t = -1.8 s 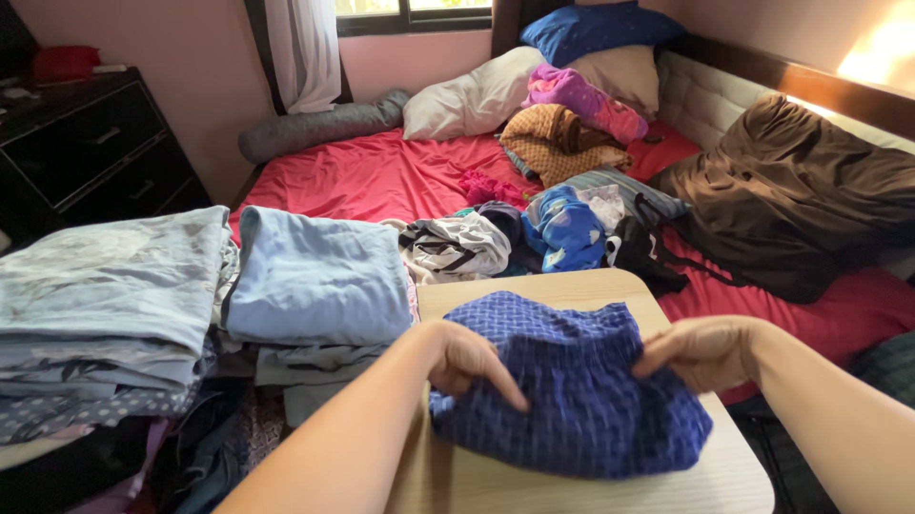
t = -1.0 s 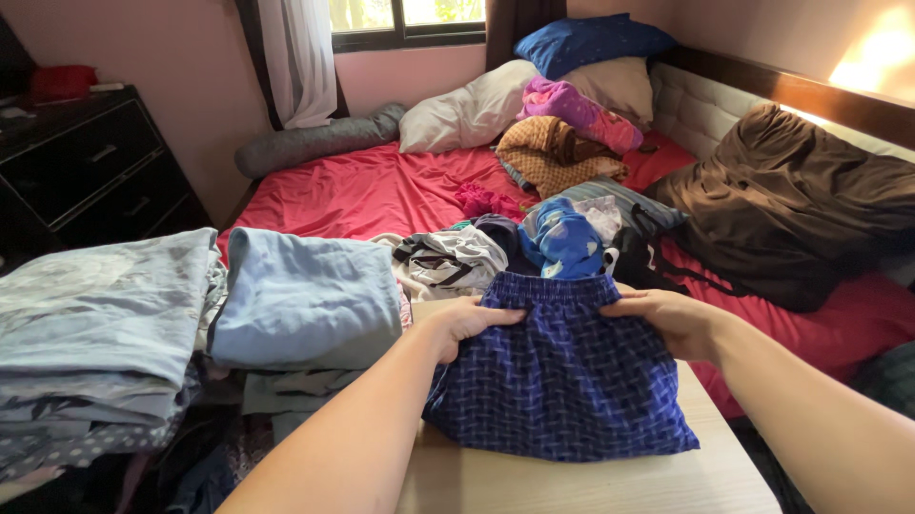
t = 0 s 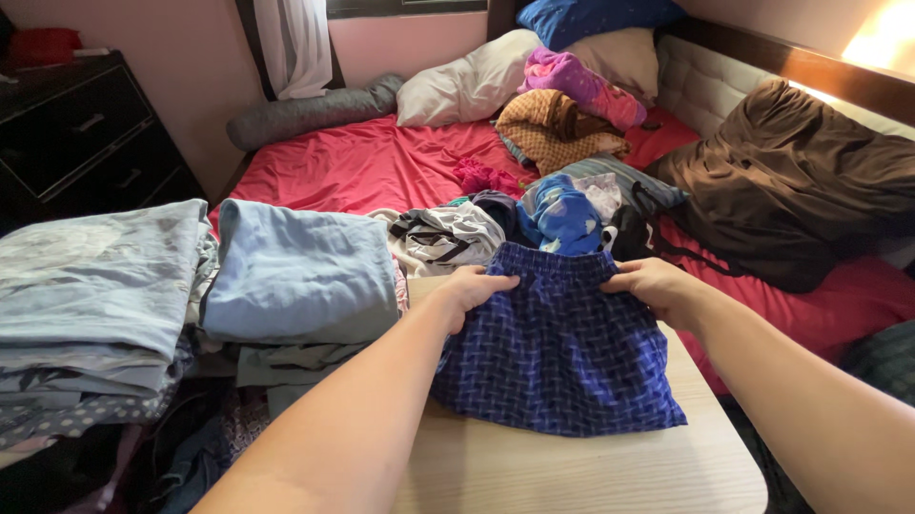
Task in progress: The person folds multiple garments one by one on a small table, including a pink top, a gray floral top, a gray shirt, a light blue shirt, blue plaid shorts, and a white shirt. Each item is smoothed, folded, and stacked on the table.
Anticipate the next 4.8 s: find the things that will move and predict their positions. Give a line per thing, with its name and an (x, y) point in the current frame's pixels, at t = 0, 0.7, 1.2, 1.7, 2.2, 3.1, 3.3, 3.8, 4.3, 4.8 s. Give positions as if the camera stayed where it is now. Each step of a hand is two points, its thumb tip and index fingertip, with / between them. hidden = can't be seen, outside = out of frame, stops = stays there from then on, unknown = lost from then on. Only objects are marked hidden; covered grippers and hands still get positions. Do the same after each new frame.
blue plaid shorts: (558, 343) (550, 358) (549, 362) (553, 360) (549, 337) (534, 326) (532, 320) (526, 297) (523, 239) (513, 268)
left hand: (518, 281)/(499, 279) (503, 335)/(425, 337) (497, 347)/(498, 366) (498, 353)/(507, 361) (492, 325)/(508, 332) (495, 330)/(509, 335) (504, 319)/(517, 326) (496, 288)/(508, 287) (360, 210)/(449, 222) (407, 205)/(470, 206)
right hand: (603, 285)/(591, 280) (607, 328)/(643, 356) (594, 359)/(591, 362) (606, 341)/(599, 344) (599, 314)/(587, 318) (557, 333)/(547, 337) (561, 322)/(553, 322) (559, 283)/(543, 274) (565, 202)/(545, 196) (553, 217)/(536, 222)

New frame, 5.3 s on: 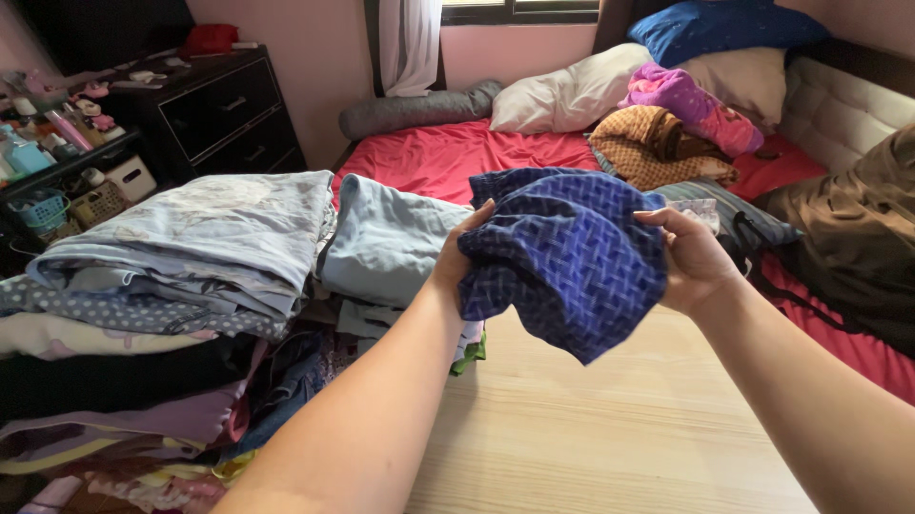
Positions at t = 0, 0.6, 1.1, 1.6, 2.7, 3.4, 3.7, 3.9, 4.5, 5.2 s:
blue plaid shorts: (563, 257) (549, 256) (480, 231) (457, 168) (412, 253) (421, 270) (394, 264) stops
left hand: (496, 197)/(536, 206) (477, 198)/(516, 205) (386, 180)/(441, 174) (358, 105)/(417, 110) (457, 248)/(428, 206) (450, 268)/(425, 226) (440, 253)/(429, 223) (512, 239)/(494, 201) (575, 274)/(557, 258) (557, 261)/(545, 241)
right hand: (643, 216)/(617, 215) (631, 221)/(601, 220) (548, 196)/(521, 199) (515, 151)/(500, 147) (438, 297)/(454, 247) (484, 304)/(499, 286) (518, 322)/(529, 311) (545, 310)/(551, 304) (579, 261)/(581, 250) (556, 254)/(555, 237)

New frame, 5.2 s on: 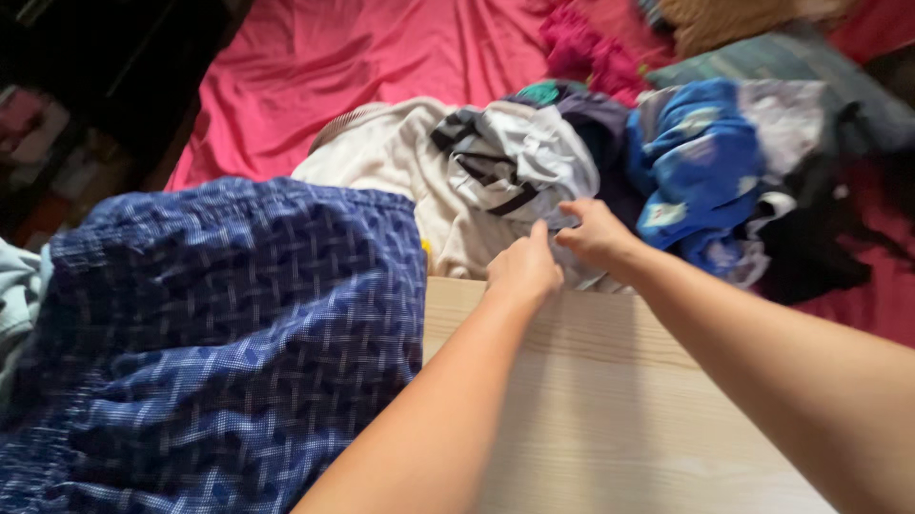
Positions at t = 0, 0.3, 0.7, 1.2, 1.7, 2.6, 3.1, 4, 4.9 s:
white jersey with black trim: (518, 161) (518, 161) (508, 158) (588, 313) outside outside outside outside outside
left hand: (554, 274)/(538, 229) (543, 272)/(501, 191) (550, 236)/(514, 202) (647, 326)/(639, 286) (622, 492)/(696, 504) outside/(502, 455) outside outside outside
right hand: (555, 239)/(556, 205) (546, 232)/(545, 201) (562, 173)/(561, 174) (662, 416)/(655, 411) outside unknown

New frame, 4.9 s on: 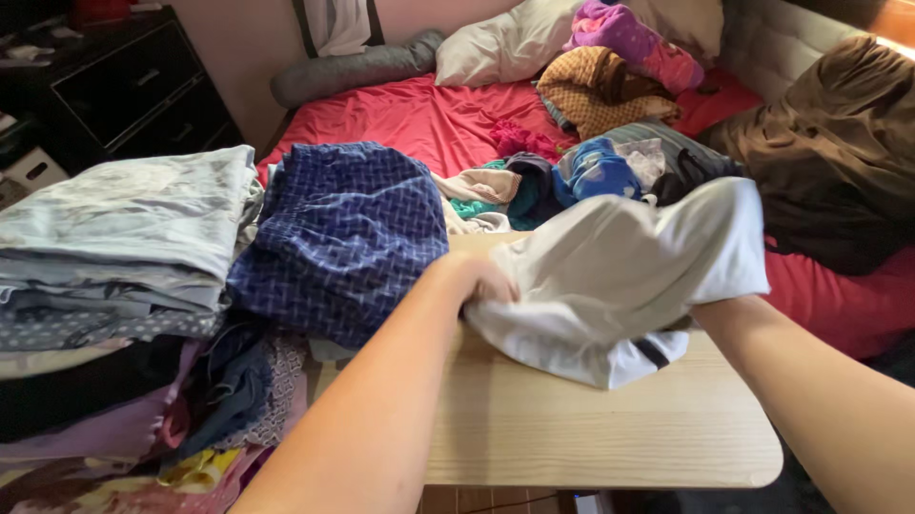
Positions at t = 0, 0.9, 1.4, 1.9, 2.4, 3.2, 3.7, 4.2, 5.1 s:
white jersey with black trim: (622, 283) (617, 321) (617, 181) (594, 227) (587, 217) (578, 220) (550, 252) (587, 234) (567, 324)
left hand: (514, 317)/(508, 317) (527, 278)/(550, 297) (407, 70)/(465, 81) (437, 142)/(459, 139) (401, 136)/(412, 150) (418, 159)/(417, 163) (534, 102)/(526, 107) (503, 50)/(531, 47) (509, 354)/(491, 355)
right hand: (643, 212)/(632, 217) (727, 234)/(714, 240) (820, 74)/(786, 90) (765, 119)/(741, 124) (769, 135)/(762, 98) (754, 97)/(745, 96) (577, 127)/(555, 115) (594, 199)/(584, 197) (626, 390)/(618, 381)

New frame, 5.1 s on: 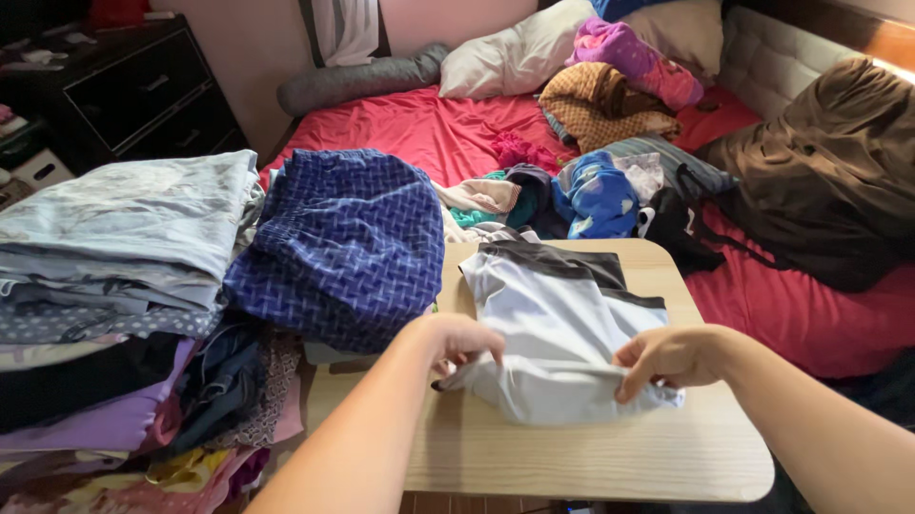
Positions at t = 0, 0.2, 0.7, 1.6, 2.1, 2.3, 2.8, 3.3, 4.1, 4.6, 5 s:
white jersey with black trim: (562, 331) (557, 374) (572, 368) (556, 315) (587, 299) (584, 284) (567, 264) (567, 239) (585, 217) (563, 255) (582, 152)
left hand: (503, 360)/(486, 361) (515, 354)/(471, 358) (552, 335)/(567, 292) (490, 164)/(485, 176) (504, 248)/(437, 217) (467, 193)/(410, 194) (366, 142)/(303, 167) (377, 121)/(337, 100) (522, 173)/(511, 128) (441, 197)/(445, 209) (487, 148)/(506, 161)
right hand: (620, 398)/(612, 389) (618, 348)/(628, 349) (629, 333)/(626, 324) (614, 317)/(609, 309) (721, 279)/(736, 256) (751, 254)/(776, 231) (773, 197)/(793, 189) (781, 79)/(769, 60) outside (661, 144)/(658, 129) (701, 96)/(666, 105)

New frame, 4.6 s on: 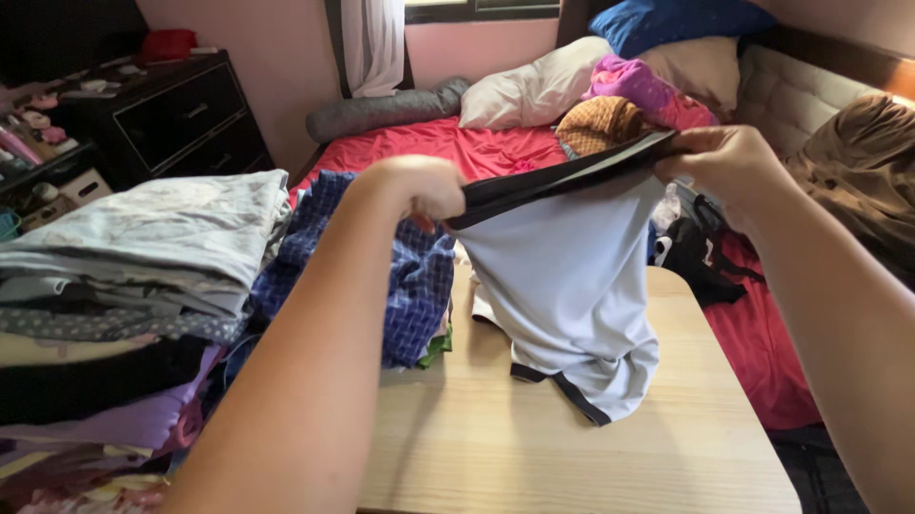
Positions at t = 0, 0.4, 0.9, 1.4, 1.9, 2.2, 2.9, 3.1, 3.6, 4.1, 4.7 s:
white jersey with black trim: (569, 271) (587, 173) (568, 333) (555, 301) (567, 246) (583, 226) (599, 141) (608, 147) (577, 197) (568, 217) (598, 207)
left hand: (454, 213)/(457, 224) (498, 168)/(515, 181) (509, 209)/(552, 226) (502, 182)/(552, 192) (379, 138)/(432, 143) (441, 141)/(455, 141) (375, 62)/(387, 56) (377, 54)/(391, 43) (375, 90)/(389, 109) (401, 101)/(403, 104) (449, 125)/(438, 115)
right hand: (664, 168)/(662, 154) (699, 123)/(668, 131) (624, 193)/(574, 231) (623, 174)/(593, 184) (745, 115)/(722, 117) (726, 110)/(709, 119) (839, 15)/(829, 6) (849, 13)/(839, 5) (813, 59)/(805, 49) (762, 94)/(753, 89) (762, 95)/(757, 97)

